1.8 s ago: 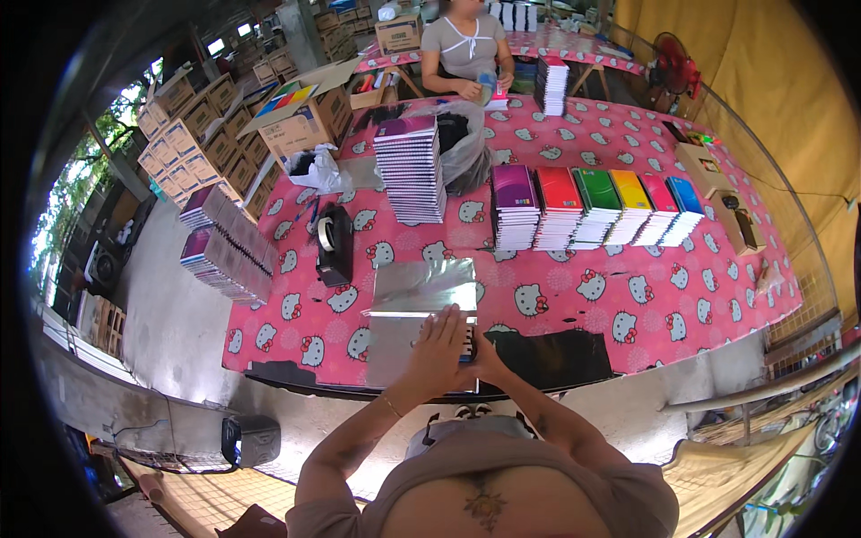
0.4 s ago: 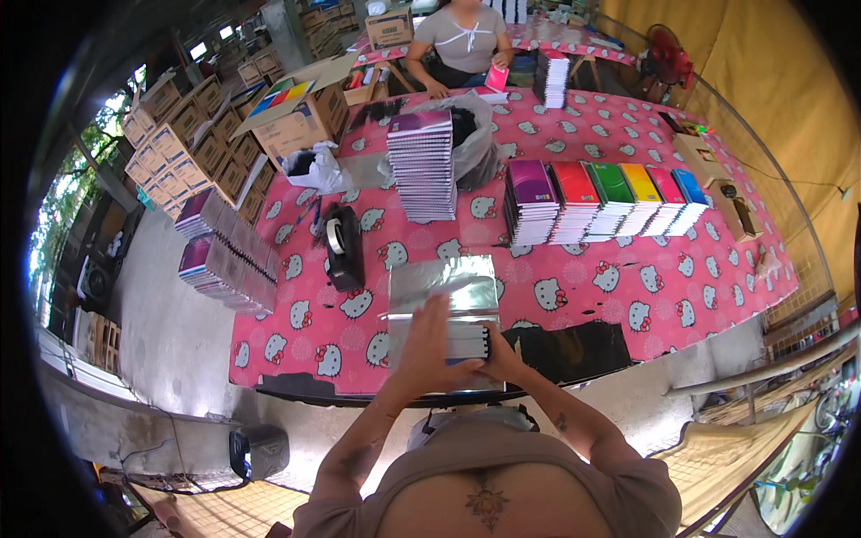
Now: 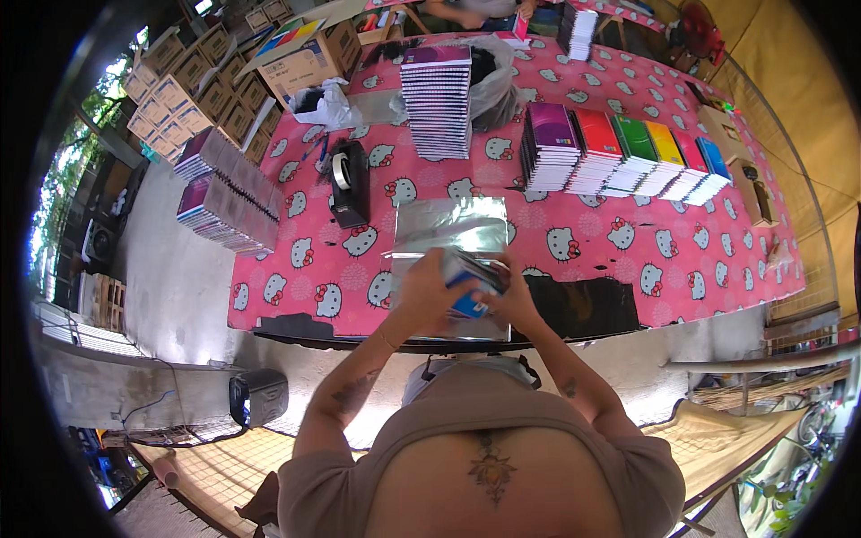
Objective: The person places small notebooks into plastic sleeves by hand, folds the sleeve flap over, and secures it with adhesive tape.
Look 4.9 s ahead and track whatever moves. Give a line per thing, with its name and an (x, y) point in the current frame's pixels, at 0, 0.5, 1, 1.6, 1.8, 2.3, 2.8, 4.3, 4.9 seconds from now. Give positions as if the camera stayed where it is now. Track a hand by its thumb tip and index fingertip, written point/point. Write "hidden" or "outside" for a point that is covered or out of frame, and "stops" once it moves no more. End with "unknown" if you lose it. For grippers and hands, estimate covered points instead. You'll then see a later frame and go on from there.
stack of small spiral notebooks: (471, 284) (449, 255) (451, 256) (450, 258) (450, 258) (450, 258) (450, 258) (453, 256) (445, 255)
left hand: (477, 286)/(443, 261) (441, 240)/(416, 257) (426, 245)/(413, 247) (419, 253)/(410, 250) (418, 329)/(421, 321) (414, 318)/(420, 306) (407, 252)/(407, 257) (450, 214)/(445, 213) (442, 215)/(443, 208)
right hand: (475, 291)/(499, 252) (470, 264)/(489, 249) (474, 248)/(481, 242) (499, 255)/(493, 256) (488, 329)/(484, 321) (481, 319)/(480, 314) (481, 268)/(485, 249) (436, 296)/(435, 265) (432, 296)/(428, 267)

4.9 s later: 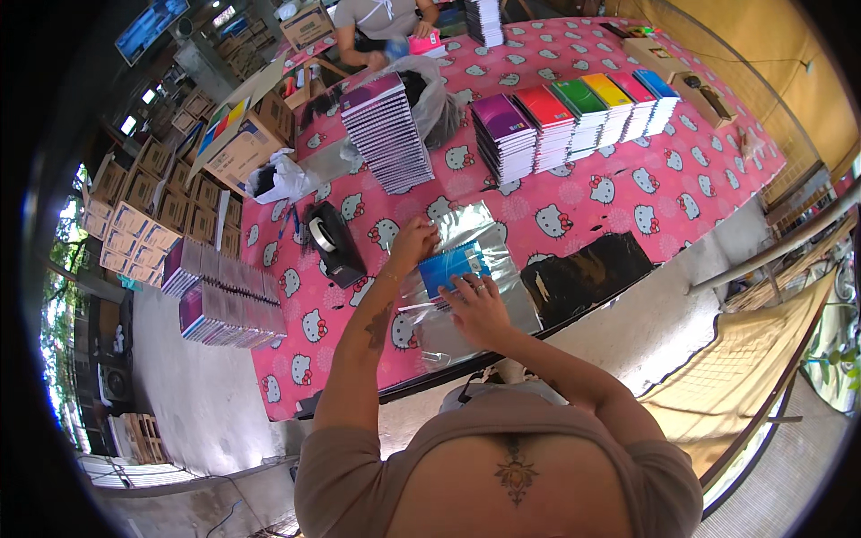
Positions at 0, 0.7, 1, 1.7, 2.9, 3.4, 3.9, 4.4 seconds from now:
left hand: (437, 237)/(436, 230) (441, 229)/(434, 223) (452, 245)/(448, 237) (458, 286)/(454, 266) (341, 260)/(342, 258) (425, 272)/(425, 276) (458, 290)/(441, 292) (429, 289)/(422, 269)
right hand: (457, 316)/(444, 290) (466, 310)/(449, 288) (465, 311)/(452, 287) (474, 292)/(468, 261) (488, 291)/(478, 273) (484, 292)/(476, 277) (473, 292)/(463, 269) (464, 211)/(464, 234)

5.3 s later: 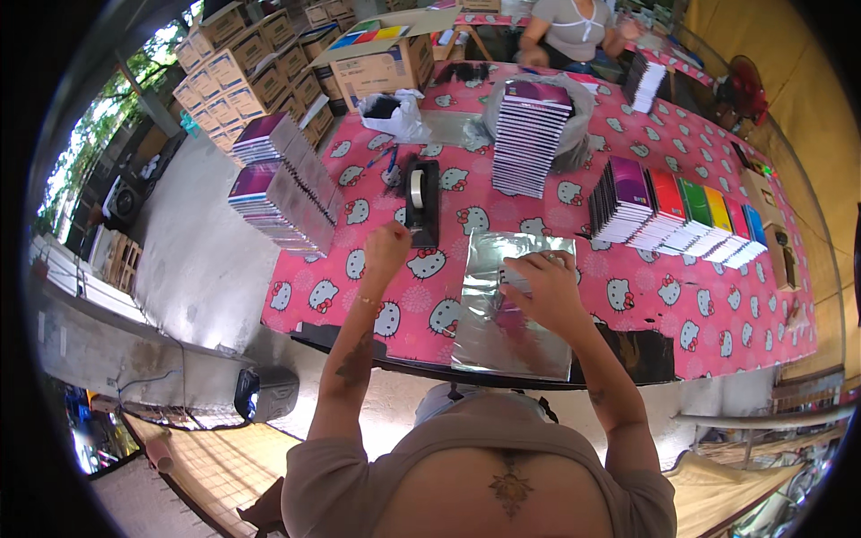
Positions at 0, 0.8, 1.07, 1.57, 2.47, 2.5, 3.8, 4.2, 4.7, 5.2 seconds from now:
left hand: (411, 234)/(410, 232) (519, 266)/(529, 257) (518, 249)/(511, 220) (510, 292)/(515, 268) (404, 224)/(397, 226) (406, 224)/(404, 230) (543, 274)/(538, 234) (538, 298)/(525, 258) (484, 299)/(474, 272) (414, 218)/(412, 221)
right hand: (509, 290)/(510, 264) (527, 320)/(519, 287) (538, 285)/(536, 251) (528, 295)/(524, 270) (524, 274)/(534, 255) (525, 274)/(535, 255) (560, 271)/(558, 265) (512, 312)/(479, 318) (524, 310)/(537, 272) (550, 266)/(554, 254)

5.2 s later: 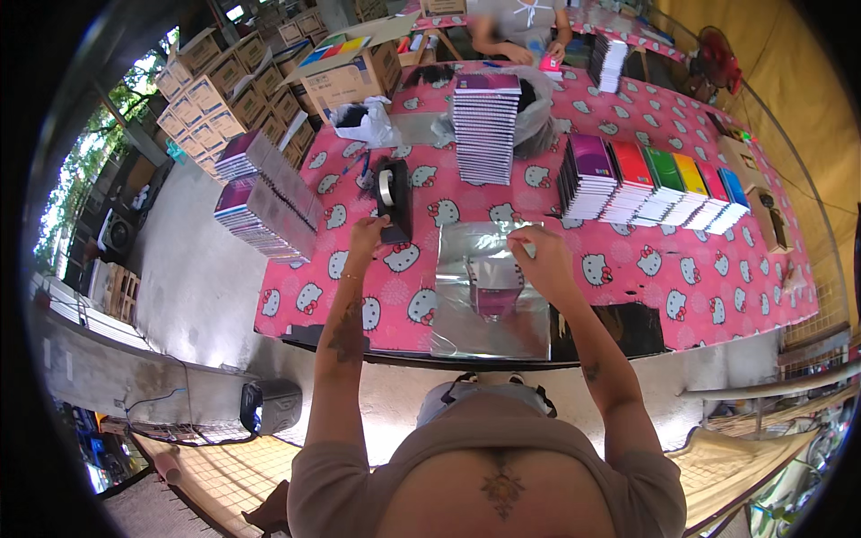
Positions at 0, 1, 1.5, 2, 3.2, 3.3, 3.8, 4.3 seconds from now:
left hand: (387, 217)/(386, 220) (460, 262)/(468, 258) (511, 265)/(520, 224) (481, 272)/(486, 250) (480, 258)/(480, 243) (427, 212)/(419, 207) (368, 234)/(363, 239) (489, 263)/(485, 256)
right hand: (512, 245)/(515, 233) (497, 282)/(516, 243) (495, 316)/(493, 285) (498, 273)/(497, 252) (495, 279)/(496, 255) (501, 275)/(504, 252) (495, 276)/(498, 255) (496, 276)/(502, 248)

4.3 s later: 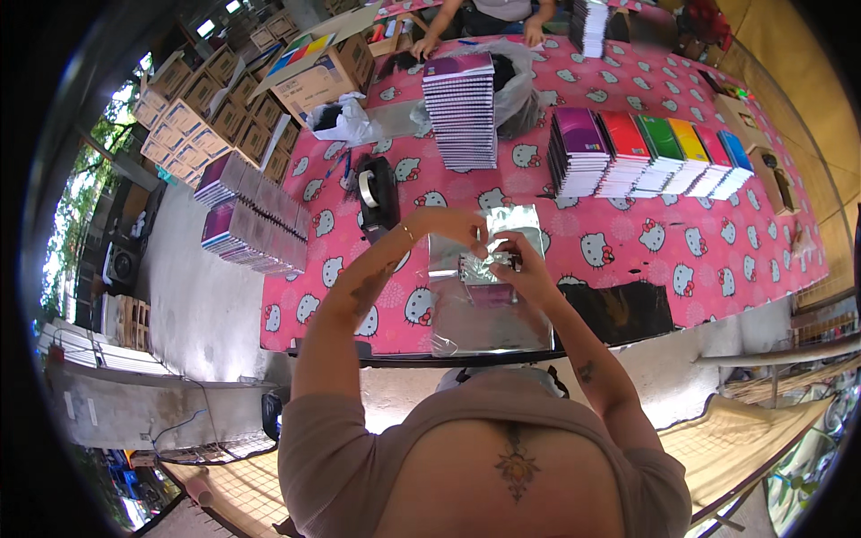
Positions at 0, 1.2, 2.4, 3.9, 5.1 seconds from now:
stack of small spiral notebooks: (487, 276) (204, 217) (208, 211) stops
clear plastic sleeve: (487, 272) (204, 217) (208, 211) stops
left hand: (484, 255)/(481, 247) (221, 237)/(226, 242) (678, 279)/(688, 261) (633, 150)/(637, 141) (672, 201)/(675, 175)
right hand: (492, 269)/(496, 239) (555, 282)/(559, 263) (705, 254)/(706, 242) (641, 159)/(637, 147) (708, 223)/(714, 199)

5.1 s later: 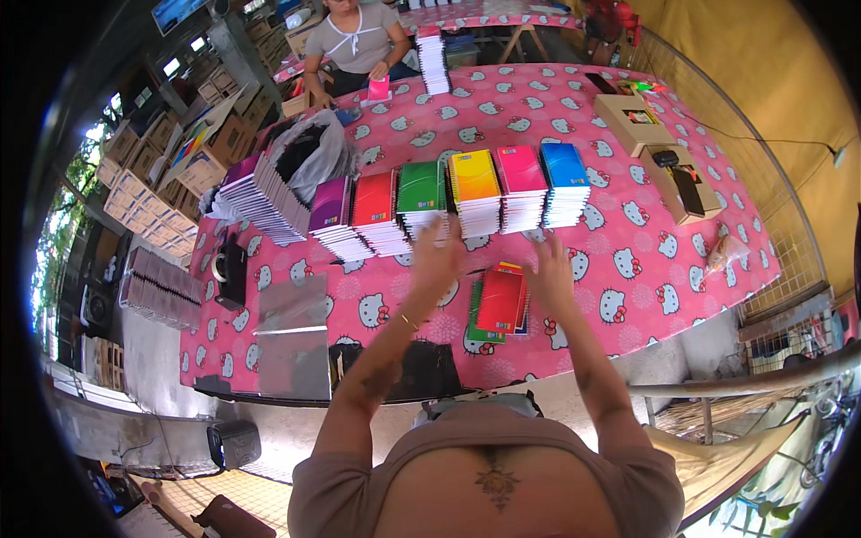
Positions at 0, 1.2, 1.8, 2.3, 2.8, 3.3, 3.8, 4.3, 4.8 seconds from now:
stack of small spiral notebooks: (499, 304) (508, 301) (504, 301) (504, 302) (483, 302) (360, 349) (349, 348) (357, 347) (361, 344)
left hand: (458, 249)/(452, 220) (462, 289)/(464, 269) (358, 209)/(341, 191) (433, 246)/(446, 200) (476, 298)/(463, 281) (354, 372)/(336, 346) (365, 369)/(342, 329) (365, 370)/(348, 332) (370, 369)/(356, 323)
right hand: (527, 264)/(534, 234) (544, 288)/(536, 263) (531, 288)/(536, 273) (529, 290)/(533, 276) (493, 288)/(494, 284) (378, 317)/(376, 315) (344, 371)/(365, 317) (354, 371)/(366, 328) (361, 359)/(369, 323)

